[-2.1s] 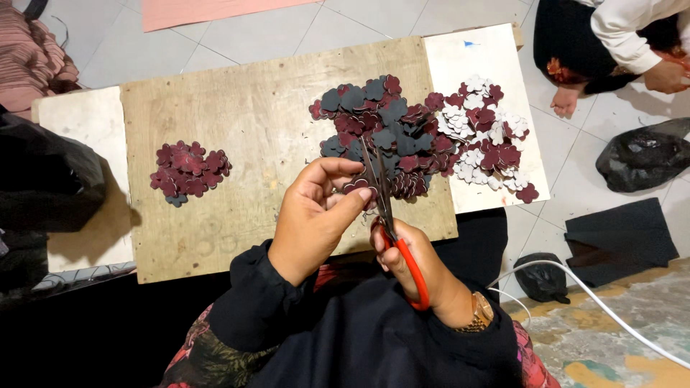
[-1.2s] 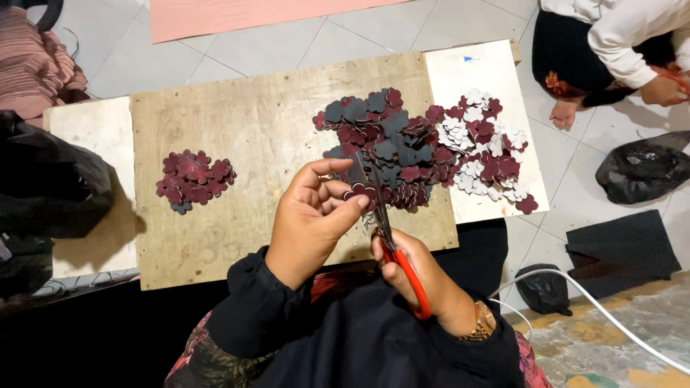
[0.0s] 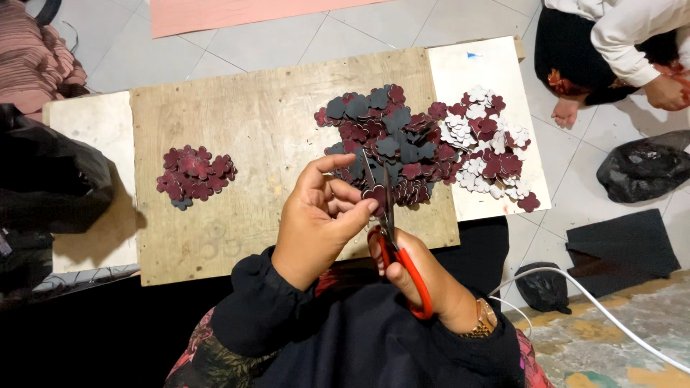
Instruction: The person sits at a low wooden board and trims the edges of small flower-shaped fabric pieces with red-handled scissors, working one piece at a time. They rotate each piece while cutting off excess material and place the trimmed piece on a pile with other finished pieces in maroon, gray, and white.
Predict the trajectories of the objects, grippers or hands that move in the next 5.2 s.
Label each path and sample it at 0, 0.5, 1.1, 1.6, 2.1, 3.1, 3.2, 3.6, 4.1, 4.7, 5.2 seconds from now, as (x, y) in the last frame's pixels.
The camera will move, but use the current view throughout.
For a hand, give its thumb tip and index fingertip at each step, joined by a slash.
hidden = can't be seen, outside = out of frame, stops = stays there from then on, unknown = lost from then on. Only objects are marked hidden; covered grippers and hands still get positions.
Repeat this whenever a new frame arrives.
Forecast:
maroon fabric flower: (373, 199) (373, 200) (385, 213) (386, 216) (381, 213) (360, 203) (360, 202) (352, 186) (362, 196) stops
left hand: (370, 206)/(351, 159) (366, 197)/(364, 187) (378, 212)/(375, 210) (379, 214)/(375, 214) (372, 209)/(369, 208) (359, 195)/(359, 191) (358, 192)/(357, 188) (355, 191)/(353, 174) (366, 199)/(361, 185) stops
right hand: (396, 270)/(377, 258) (400, 268)/(377, 257) (403, 269)/(377, 253) (402, 267)/(379, 254) (398, 266)/(382, 258) (385, 255)/(386, 260) (384, 254)/(386, 262) (382, 250)/(384, 258) (386, 261)/(378, 252) stops

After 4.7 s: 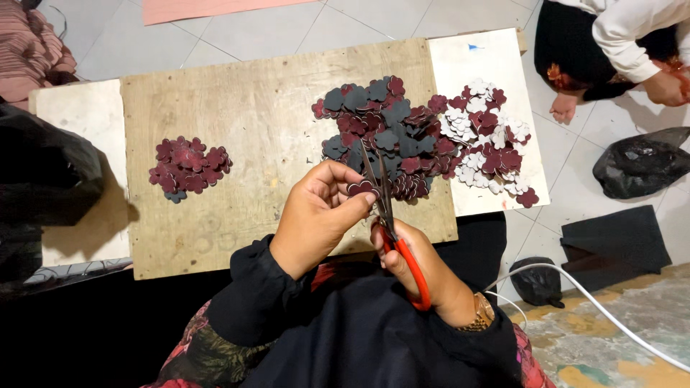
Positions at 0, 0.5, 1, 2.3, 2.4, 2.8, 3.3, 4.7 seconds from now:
maroon fabric flower: (363, 193) (361, 192) (355, 184) (360, 193) (361, 194) (382, 210) (388, 209) (363, 198)
left hand: (368, 197)/(361, 183) (366, 197)/(361, 181) (357, 190)/(352, 173) (361, 195)/(352, 179) (359, 193)/(355, 183) (377, 212)/(373, 209) (382, 208)/(377, 210) (364, 196)/(360, 188)
right hand: (388, 258)/(376, 248) (391, 257)/(379, 253) (387, 257)/(381, 257) (389, 265)/(381, 256) (387, 266)/(378, 255) (397, 272)/(369, 248) (394, 262)/(374, 235) (391, 256)/(387, 258)

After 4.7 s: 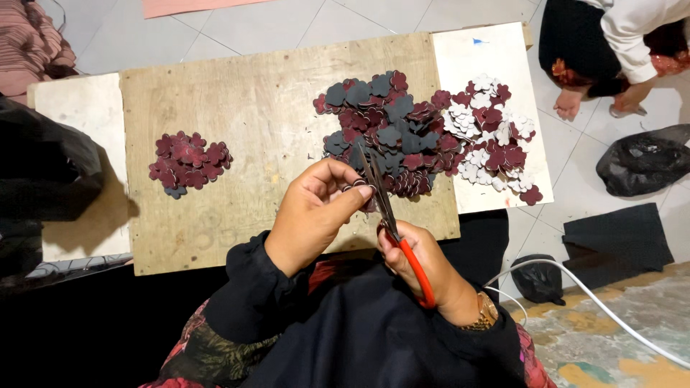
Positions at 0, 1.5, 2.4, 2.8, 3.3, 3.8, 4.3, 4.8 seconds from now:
red-handled scissors: (391, 225) (391, 226) (394, 220) (392, 220) (398, 218) (431, 208) (443, 207) (414, 205)
maroon fabric flower: (363, 195) (353, 184) (362, 186) (358, 181) (179, 160) hidden hidden hidden
maroon fabric flower: hidden hidden hidden hidden hidden hidden (336, 150) (326, 170)
left hand: (364, 192)/(360, 184) (353, 187)/(347, 173) (318, 160)/(355, 170) (354, 186)/(352, 174) (194, 154)/(152, 151) (347, 180)/(307, 137) (346, 143)/(333, 125) (325, 174)/(323, 157)
right hand: (391, 254)/(387, 256) (396, 262)/(383, 254) (402, 253)/(377, 245) (394, 251)/(375, 245) (398, 243)/(379, 242) (432, 217)/(405, 229) (441, 217)/(420, 227) (409, 217)/(398, 233)

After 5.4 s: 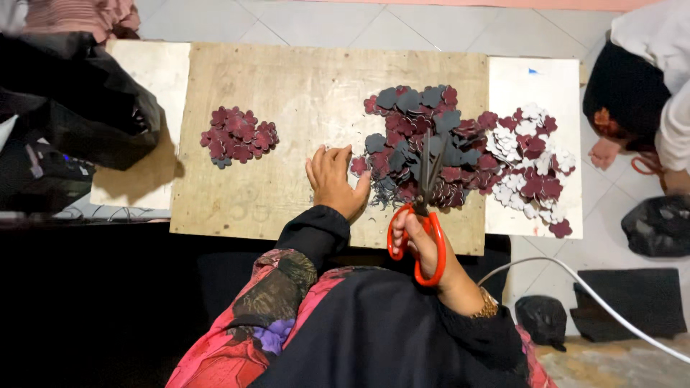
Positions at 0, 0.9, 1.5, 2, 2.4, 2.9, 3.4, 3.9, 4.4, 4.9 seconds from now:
red-handled scissors: (420, 207) (413, 187) (449, 172) (383, 242) (371, 240) (381, 235) (376, 231) (375, 233) (372, 233) (371, 238)
maroon fabric flower: (359, 166) (354, 179) (363, 187) (356, 192) (359, 192) (373, 190) (365, 184) (359, 185) (350, 188) (353, 198)
left hand: (369, 171)/(354, 145) (342, 184)/(340, 162) (352, 194)/(354, 190) (343, 202)/(343, 194) (349, 202)/(344, 200) (364, 204)/(356, 201) (356, 198)/(350, 196) (352, 196)/(345, 193) (344, 196)/(339, 190) (348, 201)/(346, 197)
right hand: (412, 216)/(400, 229) (375, 204)/(381, 200) (390, 187)/(399, 178) (348, 273)/(353, 235) (348, 271)/(348, 225) (358, 266)/(360, 236) (368, 255)/(357, 239) (369, 257)/(363, 250) (368, 258)/(363, 256) (364, 266)/(356, 252)

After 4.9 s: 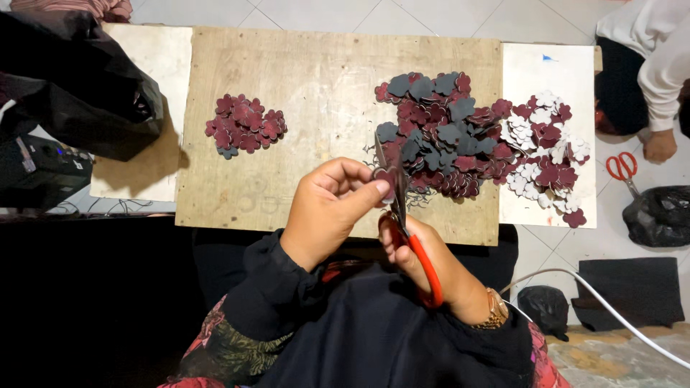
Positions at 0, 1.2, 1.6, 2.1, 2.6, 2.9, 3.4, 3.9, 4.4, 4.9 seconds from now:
maroon fabric flower: (384, 182) (406, 201) (402, 200) (399, 200) (392, 200) (385, 198) (374, 194) (367, 179) (367, 175) (388, 182)
left hand: (379, 186)/(375, 181) (398, 200)/(397, 197) (396, 198)/(391, 198) (392, 197)/(388, 193) (384, 192)/(383, 189) (378, 188)/(377, 185) (372, 184)/(370, 179) (371, 186)/(364, 165) (366, 177)/(368, 160) (389, 187)/(383, 165)
right hand: (400, 252)/(383, 240) (420, 256)/(386, 235) (412, 252)/(383, 228) (414, 251)/(393, 241) (411, 248)/(396, 245) (404, 244)/(396, 245) (400, 242)/(398, 250) (397, 242)/(398, 249) (410, 245)/(394, 243) (410, 254)/(388, 237)

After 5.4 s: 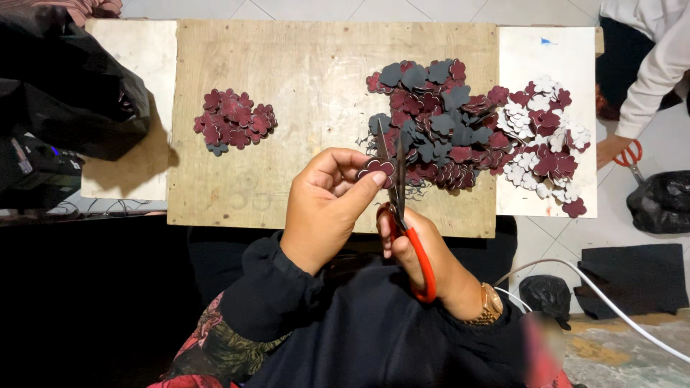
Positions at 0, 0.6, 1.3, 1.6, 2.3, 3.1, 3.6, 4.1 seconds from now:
maroon fabric flower: (376, 174) (366, 173) (364, 174) (375, 183) (389, 190) (395, 196) (402, 193) (404, 200)
left hand: (376, 178)/(371, 164) (365, 177)/(352, 144) (363, 178)/(346, 142) (373, 189)/(360, 155) (385, 194)/(381, 188) (388, 194)/(385, 194) (393, 193)/(393, 191) (395, 196)/(392, 195)
right hand: (401, 247)/(383, 236) (395, 249)/(384, 243) (394, 248)/(384, 247) (401, 256)/(380, 244) (411, 255)/(380, 239) (410, 249)/(379, 228) (412, 253)/(379, 229) (408, 259)/(380, 234)

